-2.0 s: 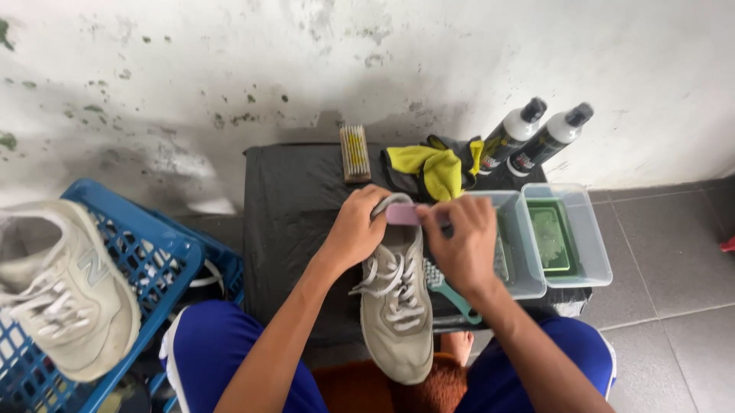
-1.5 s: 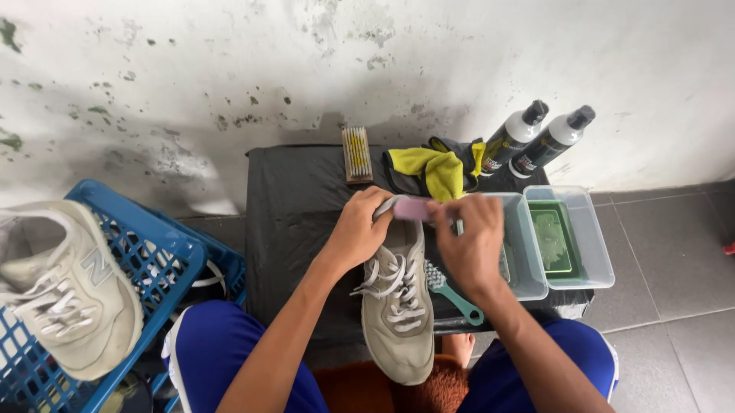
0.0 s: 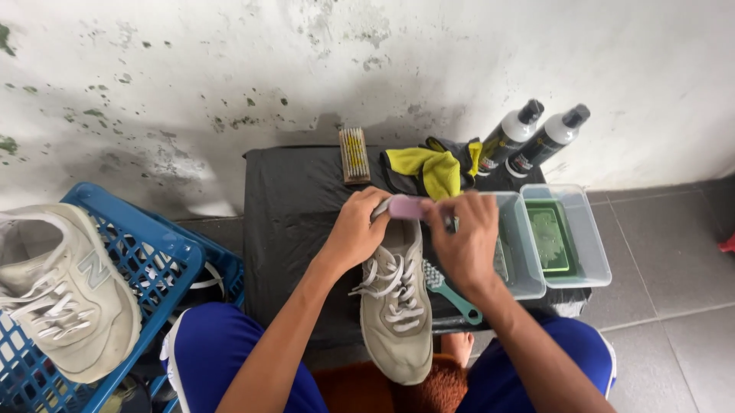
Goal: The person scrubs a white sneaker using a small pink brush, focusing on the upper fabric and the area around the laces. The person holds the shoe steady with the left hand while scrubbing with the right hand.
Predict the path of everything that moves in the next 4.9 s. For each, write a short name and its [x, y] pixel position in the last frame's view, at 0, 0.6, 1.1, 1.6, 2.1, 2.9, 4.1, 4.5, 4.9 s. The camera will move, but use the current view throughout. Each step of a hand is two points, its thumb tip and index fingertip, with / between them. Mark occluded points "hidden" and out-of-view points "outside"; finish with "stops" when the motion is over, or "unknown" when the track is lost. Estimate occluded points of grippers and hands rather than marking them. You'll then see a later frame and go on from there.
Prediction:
white sneaker: [395, 289] [393, 290] [394, 291] [393, 291] [394, 289] [367, 255] stops
small pink brush: [417, 209] [430, 198] [413, 200] [473, 193] [494, 212] [491, 224] [435, 217] [432, 223] [446, 203]
left hand: [389, 211]/[393, 200] [393, 209]/[393, 201] [390, 213]/[393, 201] [402, 225]/[372, 193] [410, 274]/[398, 259] [379, 224]/[364, 221] [392, 223]/[377, 218] [394, 224]/[371, 223] [393, 221]/[367, 222]
right hand: [428, 197]/[443, 206] [444, 189]/[456, 198] [414, 203]/[429, 206] [480, 189]/[490, 199] [496, 221]/[519, 218] [501, 226]/[507, 220] [451, 206]/[458, 207] [438, 228]/[445, 220] [452, 211]/[461, 210]

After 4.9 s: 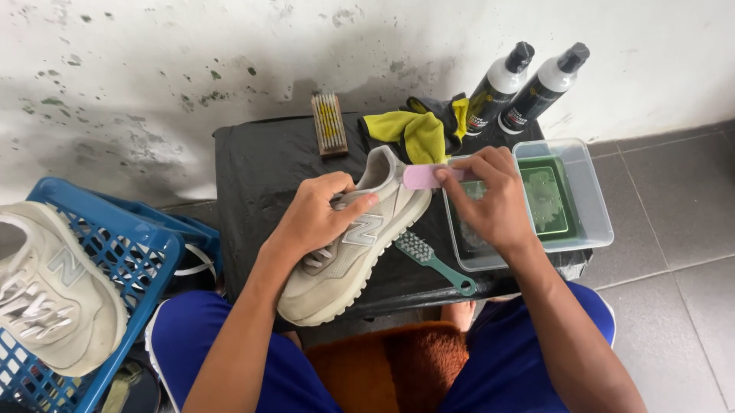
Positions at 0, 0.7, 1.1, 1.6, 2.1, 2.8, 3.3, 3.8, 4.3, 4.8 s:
small pink brush: [432, 176] [484, 171] [479, 171] [415, 195] [430, 181] [419, 208] [436, 187] [435, 185] [419, 208] [441, 178]
left hand: [373, 200]/[348, 203] [359, 189]/[352, 190] [354, 188]/[344, 183] [362, 195]/[350, 187] [365, 199]/[353, 191] stops
right hand: [438, 185]/[449, 182] [495, 168]/[513, 172] [490, 171]/[510, 174] [425, 191]/[437, 182] [446, 170]/[457, 168] [429, 205]/[438, 196] [454, 178]/[460, 174] [442, 191]/[449, 186] [433, 196]/[439, 192] [454, 170]/[460, 168]

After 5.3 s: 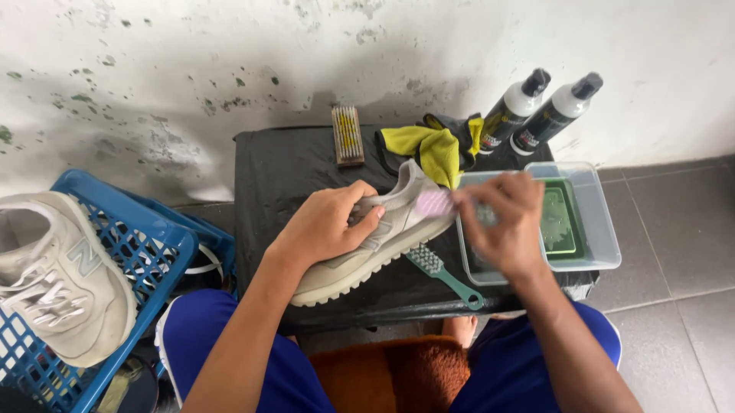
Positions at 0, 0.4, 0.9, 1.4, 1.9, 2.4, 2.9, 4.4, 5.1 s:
small pink brush: [444, 202] [454, 202] [441, 213] [439, 212] [459, 195] [437, 220] [446, 211] [452, 194] [490, 206]
left hand: [381, 213]/[370, 201] [383, 214]/[373, 205] [384, 214]/[376, 205] [379, 212]/[372, 205] [383, 214]/[373, 208] [382, 244]/[375, 205] [384, 242]/[375, 203] [390, 249]/[377, 208] [393, 252]/[381, 211]
right hand: [450, 209]/[455, 210] [458, 195]/[469, 192] [445, 214]/[452, 211] [455, 200]/[460, 198] [462, 200]/[470, 198] [445, 209]/[455, 206] [457, 200]/[469, 199] [455, 194]/[468, 201] [495, 202]/[512, 208]

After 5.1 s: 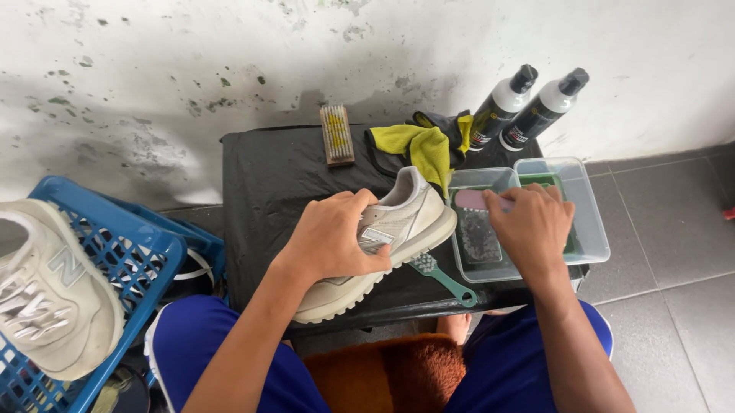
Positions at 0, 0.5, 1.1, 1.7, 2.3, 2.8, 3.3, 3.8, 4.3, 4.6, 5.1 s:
small pink brush: [481, 201] [429, 220] [436, 206] [450, 197] [431, 207] [395, 238] [431, 208] [423, 215] [429, 216] [428, 217] [449, 199]
right hand: [487, 197]/[503, 202] [448, 211]/[458, 210] [454, 197]/[464, 203] [457, 194]/[470, 199] [434, 213]/[446, 215] [406, 230]/[422, 228] [442, 201]/[455, 207] [432, 216]/[443, 218] [449, 198]/[458, 202] [450, 199]/[461, 205] [462, 191]/[476, 199]

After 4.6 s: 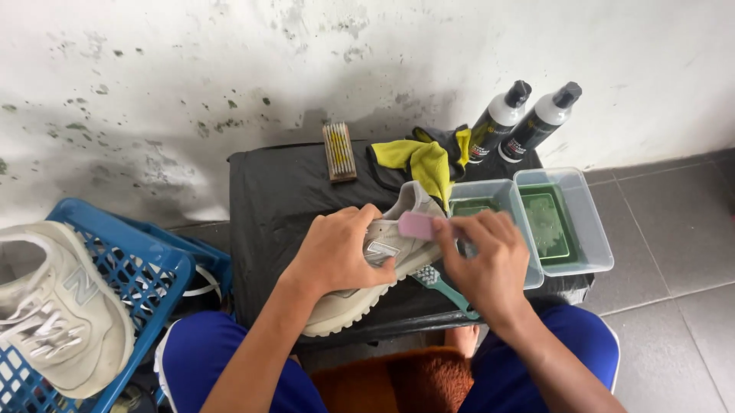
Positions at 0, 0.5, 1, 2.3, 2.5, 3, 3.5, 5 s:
small pink brush: [427, 227] [447, 209] [427, 227] [436, 220] [414, 238] [417, 236] [430, 228] [425, 234]
right hand: [448, 209]/[458, 214] [459, 201]/[473, 208] [432, 231]/[453, 242] [439, 220]/[458, 233] [422, 236]/[443, 246] [433, 223]/[451, 240] [444, 224]/[458, 236] [436, 232]/[454, 241]

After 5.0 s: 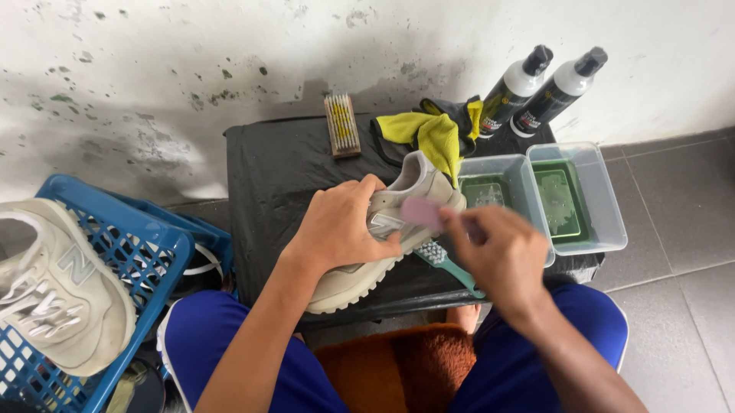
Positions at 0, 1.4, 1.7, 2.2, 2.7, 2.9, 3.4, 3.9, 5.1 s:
white sneaker: [379, 234] [381, 238] [379, 237] [380, 234] [380, 233] [379, 234] [377, 234] [380, 235] [373, 221]
small pink brush: [432, 216] [403, 232] [419, 225] [435, 217] [446, 196] [418, 228] [443, 198] [451, 198] [498, 195]
left hand: [397, 238]/[379, 197] [399, 247]/[383, 197] [398, 244]/[380, 195] [398, 238]/[380, 194] [399, 239]/[380, 194] [398, 241]/[379, 193] [397, 238]/[379, 192] [399, 241]/[380, 198] [386, 219]/[366, 174]
right hand: [444, 213]/[462, 222] [413, 230]/[431, 236] [430, 223]/[448, 231] [447, 214]/[461, 226] [458, 195]/[471, 205] [430, 224]/[444, 227] [453, 196]/[465, 203] [462, 194]/[476, 205] [503, 199]/[520, 204]

